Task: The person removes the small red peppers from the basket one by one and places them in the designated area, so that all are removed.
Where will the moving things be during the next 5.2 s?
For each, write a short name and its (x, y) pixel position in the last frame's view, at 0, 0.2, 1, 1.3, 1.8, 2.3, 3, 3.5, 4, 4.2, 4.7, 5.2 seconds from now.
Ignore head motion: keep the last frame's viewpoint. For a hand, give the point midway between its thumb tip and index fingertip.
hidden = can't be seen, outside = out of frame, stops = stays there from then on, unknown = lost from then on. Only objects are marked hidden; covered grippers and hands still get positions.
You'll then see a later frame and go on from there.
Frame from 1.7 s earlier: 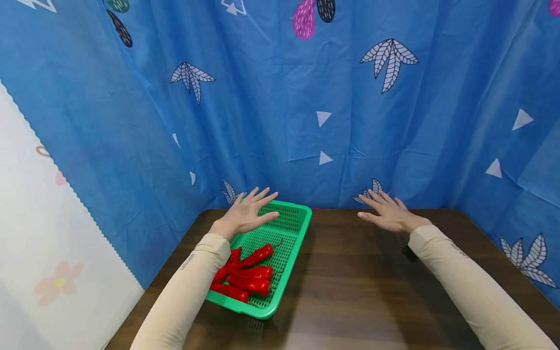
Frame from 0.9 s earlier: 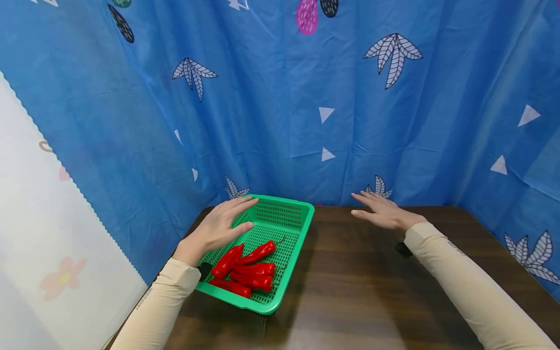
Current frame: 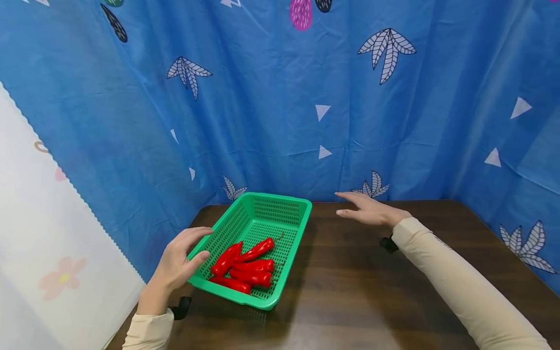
left hand: (210, 243) (202, 248) (195, 257) (196, 259) stops
right hand: (337, 203) (333, 205) (312, 206) (306, 206) (295, 207) (280, 212) (265, 224) (259, 230) (257, 238) (258, 241) (262, 245) (267, 249)

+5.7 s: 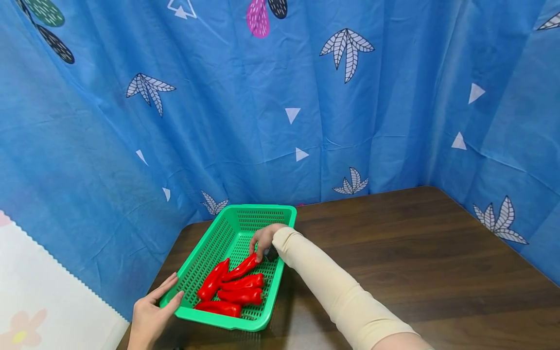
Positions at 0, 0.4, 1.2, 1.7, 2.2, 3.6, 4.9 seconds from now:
red pepper: (244, 266) (243, 267) (239, 262) (229, 256) (225, 250) (271, 224) (310, 218)
right hand: (252, 262) (251, 262) (246, 254) (240, 247) (238, 240) (288, 217) (327, 214)

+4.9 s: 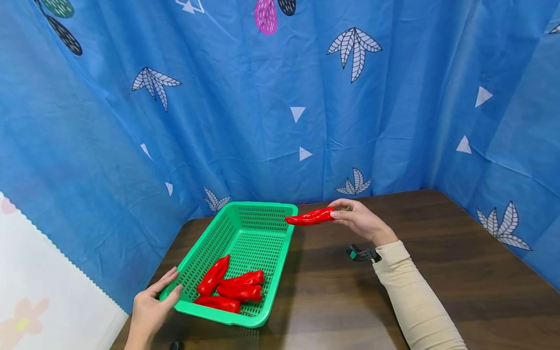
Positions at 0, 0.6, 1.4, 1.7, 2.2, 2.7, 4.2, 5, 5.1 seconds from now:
red pepper: (312, 217) (319, 216) (329, 220) (332, 221) (334, 222) stops
right hand: (329, 213) (336, 212) (346, 216) (348, 217) (350, 219) (351, 220) (350, 224) stops

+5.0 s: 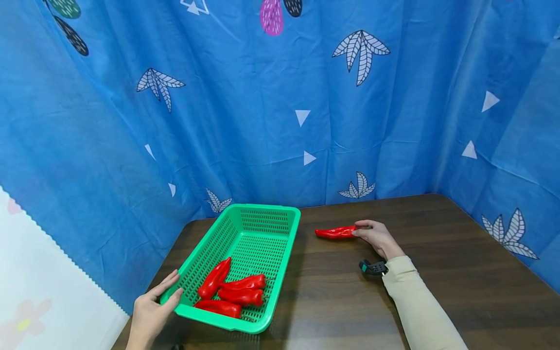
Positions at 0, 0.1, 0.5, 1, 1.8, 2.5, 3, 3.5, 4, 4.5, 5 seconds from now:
right hand: (356, 231) (356, 230) (358, 228) (364, 219) (340, 207) (286, 216) (264, 223) (254, 240) (250, 249) (244, 258) (240, 267)

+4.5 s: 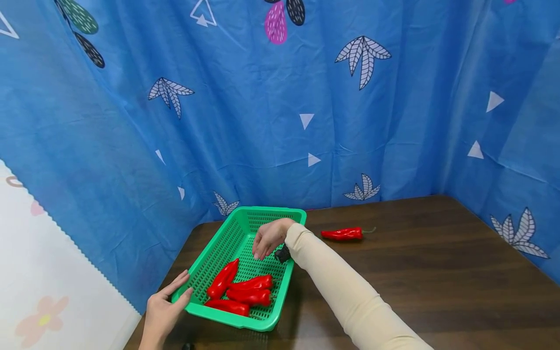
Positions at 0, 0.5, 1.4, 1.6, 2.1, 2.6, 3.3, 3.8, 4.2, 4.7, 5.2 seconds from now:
right hand: (252, 258) (248, 267) (258, 277) (259, 278) (260, 280) (261, 282) (263, 283) (262, 284) (263, 284) (261, 281) (258, 277)

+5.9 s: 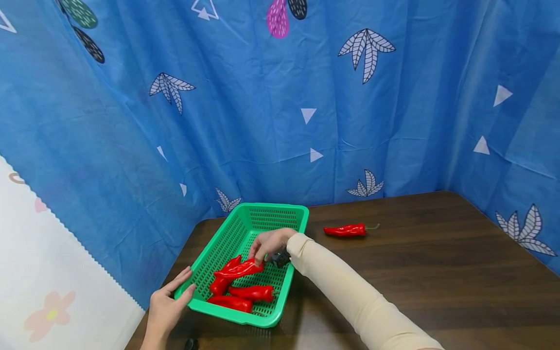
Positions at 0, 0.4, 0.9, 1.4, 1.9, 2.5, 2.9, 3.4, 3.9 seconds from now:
red pepper: (241, 269) (236, 265) (233, 258) (230, 251) (229, 250) (234, 246) (247, 241) (264, 239) (277, 233)
right hand: (252, 267) (247, 262) (244, 257) (241, 249) (241, 247) (247, 242) (261, 237) (278, 236) (292, 230)

